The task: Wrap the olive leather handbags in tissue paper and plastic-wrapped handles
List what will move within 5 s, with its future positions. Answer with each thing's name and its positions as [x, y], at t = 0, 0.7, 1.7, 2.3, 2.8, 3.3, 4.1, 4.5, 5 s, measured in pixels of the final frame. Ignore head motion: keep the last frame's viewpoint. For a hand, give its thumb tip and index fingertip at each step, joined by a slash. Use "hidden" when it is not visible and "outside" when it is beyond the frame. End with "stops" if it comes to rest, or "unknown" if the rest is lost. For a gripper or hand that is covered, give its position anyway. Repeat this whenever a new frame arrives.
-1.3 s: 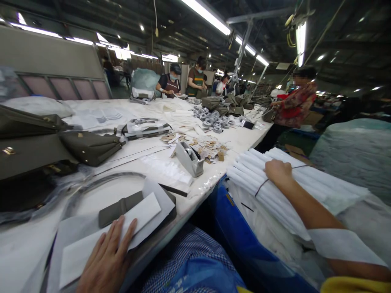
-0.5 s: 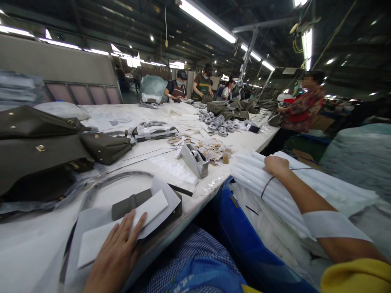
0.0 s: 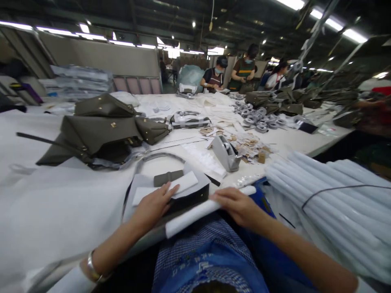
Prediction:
olive handbag with tissue and foam padding: [168, 187] [169, 189] [169, 189] [162, 188] [154, 182] [153, 180] [156, 179] [158, 178] [163, 184]
white foam tube: [208, 208] [187, 201] hidden [189, 187] hidden hidden hidden hidden hidden
white tissue strip: [205, 173] [205, 173] [205, 173] [205, 173] [205, 173] [203, 198] [196, 199] [193, 200] hidden
left hand: [166, 200]/[177, 186] [165, 215]/[177, 188] [173, 205]/[184, 190] [169, 204]/[171, 188] [158, 197]/[161, 180] [157, 196]/[160, 178] [158, 195]/[162, 176] [162, 194]/[168, 176] [169, 197]/[180, 184]
right hand: [224, 203]/[211, 196] [187, 212]/[172, 211] [212, 199]/[212, 186] [190, 184]/[192, 180] [216, 180]/[215, 174] [204, 192]/[203, 196] unknown

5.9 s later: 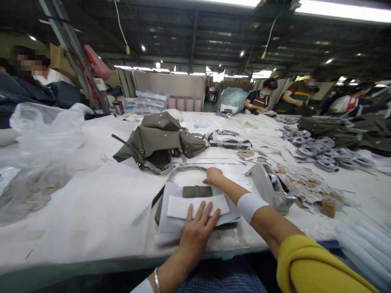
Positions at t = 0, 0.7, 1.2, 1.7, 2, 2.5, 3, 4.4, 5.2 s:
white tissue strip: hidden [216, 183] [213, 176] [225, 208] [227, 221] [224, 219] [225, 219] [231, 242] [229, 246]
left hand: [212, 224]/[220, 211] [208, 221]/[219, 210] [207, 220]/[218, 210] [208, 219]/[215, 207] [208, 219]/[221, 207] [214, 223]/[222, 210] [214, 223]/[222, 211] [223, 225]/[223, 208] [217, 220]/[223, 208]

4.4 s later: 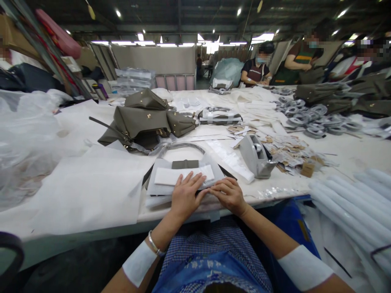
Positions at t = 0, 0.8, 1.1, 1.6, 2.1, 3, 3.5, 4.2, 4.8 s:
white tissue strip: [213, 203] [214, 207] [216, 215] [216, 223] [210, 179] [206, 172] stops
piece of clear tape: hidden hidden hidden hidden hidden hidden hidden [270, 150] [275, 186]
right hand: [213, 192]/[208, 191] [223, 212]/[210, 206] [221, 213]/[209, 210] [222, 226]/[209, 223] [216, 178]/[204, 177] [202, 166]/[201, 163] [255, 146]/[255, 147] [274, 144]/[272, 150] [274, 177]/[276, 178]

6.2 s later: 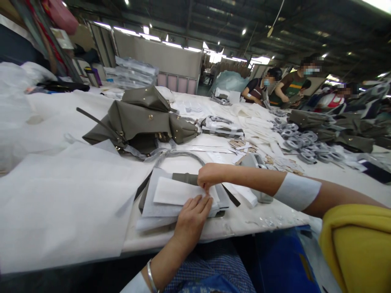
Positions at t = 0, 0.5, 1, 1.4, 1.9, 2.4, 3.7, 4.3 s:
olive handbag with tissue and foam padding: [183, 195] [183, 195] [184, 194] [183, 194] [183, 193] [184, 194] [185, 194] [195, 194]
white tissue strip: [212, 196] [210, 193] [210, 191] [210, 191] [211, 191] [211, 191] [212, 199] [221, 186]
piece of clear tape: [208, 192] [205, 185] [205, 182] [204, 180] hidden hidden hidden hidden
left hand: [205, 210]/[212, 200] [206, 210]/[212, 199] [206, 210]/[212, 200] [206, 210]/[212, 200] [206, 210]/[212, 199] [205, 210]/[212, 199] [205, 211]/[213, 200] [186, 218]/[196, 197]
right hand: [206, 192]/[206, 189] [203, 188]/[203, 181] [204, 181]/[203, 179] [205, 177]/[205, 178] [205, 179]/[203, 179] [204, 179]/[201, 178] [206, 184]/[201, 177] [228, 203]/[216, 190]

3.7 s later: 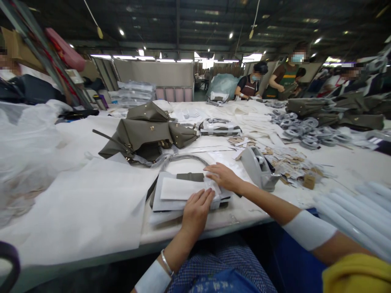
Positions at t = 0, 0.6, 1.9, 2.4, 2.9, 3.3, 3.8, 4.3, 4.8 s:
olive handbag with tissue and foam padding: [189, 190] [197, 188] [198, 185] [195, 180] [190, 173] stops
white tissue strip: [213, 191] [221, 179] [221, 179] [215, 171] [210, 161] stops
left hand: [208, 202]/[214, 192] [192, 210]/[198, 190] [184, 204]/[192, 190] [182, 203]/[193, 193] [180, 196]/[181, 183] [181, 198]/[180, 182] unknown
right hand: [207, 179]/[202, 174] [229, 194]/[217, 183] [197, 200]/[200, 191] [197, 196]/[199, 186] [200, 200]/[198, 187] [243, 186]/[238, 176] [231, 176]/[228, 170] [236, 171]/[234, 172] [233, 178]/[230, 178]

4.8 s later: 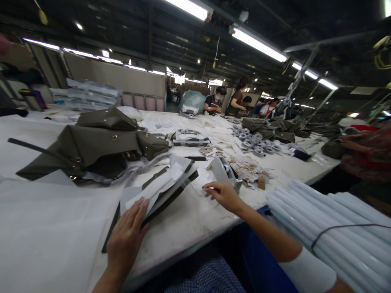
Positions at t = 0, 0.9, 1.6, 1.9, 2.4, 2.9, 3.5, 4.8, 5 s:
olive handbag with tissue and foam padding: [160, 189] [152, 180] [151, 181] [154, 181] [155, 182] [156, 178] [174, 203] [173, 211] [173, 212]
white tissue strip: [180, 172] [166, 167] [166, 168] [169, 169] [171, 170] [173, 166] [199, 195] hidden hidden
white tissue strip: [202, 187] [186, 176] [182, 198] [183, 202] [199, 234] [169, 216] [169, 241] [149, 185] [150, 182]
left hand: [146, 219]/[145, 201] [137, 217]/[128, 200] [139, 216]/[127, 200] [140, 217]/[130, 200] [141, 217]/[133, 200] [140, 213]/[134, 195] [161, 229]/[171, 214] [161, 240]/[173, 225] [162, 240]/[173, 225]
right hand: [205, 189]/[202, 189] [183, 164]/[183, 157] [193, 202]/[190, 191] [187, 225]/[187, 214] [187, 213]/[186, 213] [164, 230]/[166, 204] [179, 232]/[168, 231] [149, 177]/[151, 176] [150, 171]/[152, 170]

